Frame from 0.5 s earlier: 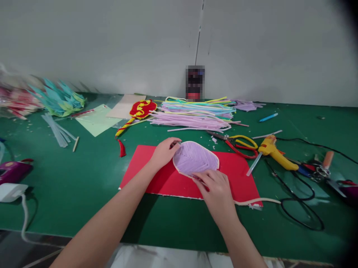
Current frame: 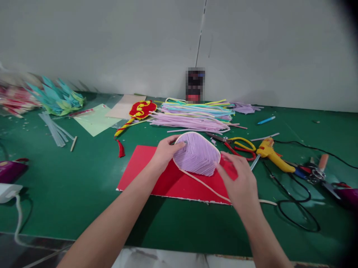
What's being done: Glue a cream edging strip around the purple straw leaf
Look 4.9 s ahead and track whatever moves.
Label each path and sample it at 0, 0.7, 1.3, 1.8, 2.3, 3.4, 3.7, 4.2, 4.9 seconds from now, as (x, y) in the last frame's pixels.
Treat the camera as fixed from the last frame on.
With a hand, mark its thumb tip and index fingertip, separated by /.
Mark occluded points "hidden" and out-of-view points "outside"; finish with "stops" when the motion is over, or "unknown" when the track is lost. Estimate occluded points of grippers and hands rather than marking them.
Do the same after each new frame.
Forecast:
cream edging strip: (195, 178) (201, 174) (200, 177) (202, 178) (199, 178) (194, 174) stops
yellow hot glue gun: (271, 153) (271, 153) (270, 151) (276, 146) (286, 153) (230, 203) (230, 203) (230, 205) (231, 206)
left hand: (186, 143)/(185, 137) (195, 154)/(192, 143) (190, 158)/(188, 148) (193, 158)/(192, 152) (188, 155)/(189, 152) (191, 159)/(192, 155) stops
right hand: (216, 164)/(220, 153) (215, 152)/(216, 148) (272, 161)/(279, 147) (269, 150)/(279, 146) (274, 162)/(269, 164) (223, 207)/(227, 209) (222, 207)/(229, 211) (223, 210)/(230, 215) (225, 210)/(233, 216)

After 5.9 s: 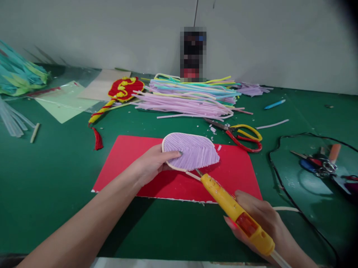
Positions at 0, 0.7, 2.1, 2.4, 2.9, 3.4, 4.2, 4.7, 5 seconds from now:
yellow hot glue gun: (238, 214) (240, 213) (291, 148) (283, 151) stops
left hand: (185, 153)/(185, 148) (185, 153)/(186, 149) (183, 157)/(185, 148) (178, 152)/(175, 142) (181, 161)/(182, 165) (182, 174)/(184, 171) (180, 177)/(184, 171) stops
right hand: (229, 214)/(234, 219) (230, 213)/(236, 221) (283, 157)/(297, 158) (296, 167)/(296, 154) (212, 191)/(210, 183) (215, 188)/(210, 188) stops

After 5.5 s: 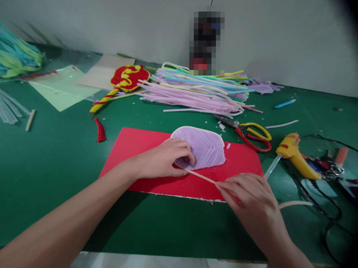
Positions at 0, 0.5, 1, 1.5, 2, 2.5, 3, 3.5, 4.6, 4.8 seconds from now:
right hand: (224, 186)/(218, 187) (224, 184)/(219, 184) (225, 178)/(219, 177) (227, 174)/(218, 172) (227, 171)/(217, 170) (226, 170)/(216, 167) (220, 169)/(212, 165) (211, 169)/(203, 168) (208, 166)/(201, 168) (208, 166)/(200, 168)

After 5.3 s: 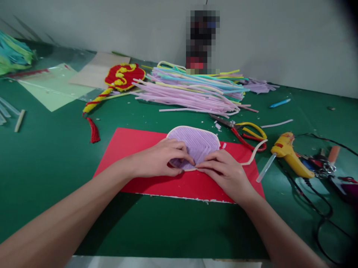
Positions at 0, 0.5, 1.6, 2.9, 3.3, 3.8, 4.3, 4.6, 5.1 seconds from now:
left hand: (181, 170)/(193, 166) (187, 162)/(193, 163) (185, 160)/(187, 163) (181, 170)/(186, 166) (181, 170)/(186, 166) (181, 170)/(185, 166) (181, 170)/(189, 159) stops

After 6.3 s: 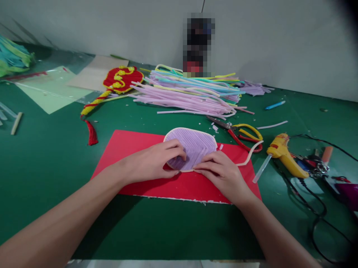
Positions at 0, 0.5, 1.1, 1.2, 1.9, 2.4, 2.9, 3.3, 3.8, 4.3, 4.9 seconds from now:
left hand: (179, 171)/(186, 163) (177, 171)/(186, 162) (177, 170)/(186, 162) (178, 171)/(186, 162) (179, 171)/(186, 162) (182, 159)/(185, 162) (183, 158)/(185, 160) (184, 159)/(185, 160) stops

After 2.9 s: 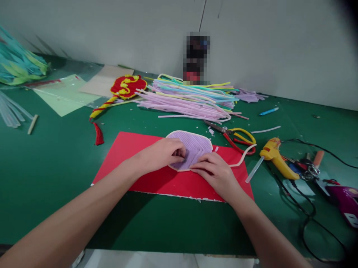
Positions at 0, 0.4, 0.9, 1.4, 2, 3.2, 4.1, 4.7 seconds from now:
left hand: (181, 158)/(182, 160) (182, 159)/(182, 160) (182, 161)/(183, 160) (184, 159)/(183, 159) (184, 159)/(183, 159) (179, 174)/(182, 165) (178, 169)/(181, 166) (178, 168)/(182, 166)
right hand: (195, 167)/(190, 168) (195, 168)/(189, 168) (195, 168)/(189, 168) (195, 167)/(189, 168) (194, 168)/(190, 168) (193, 169)/(188, 158) stops

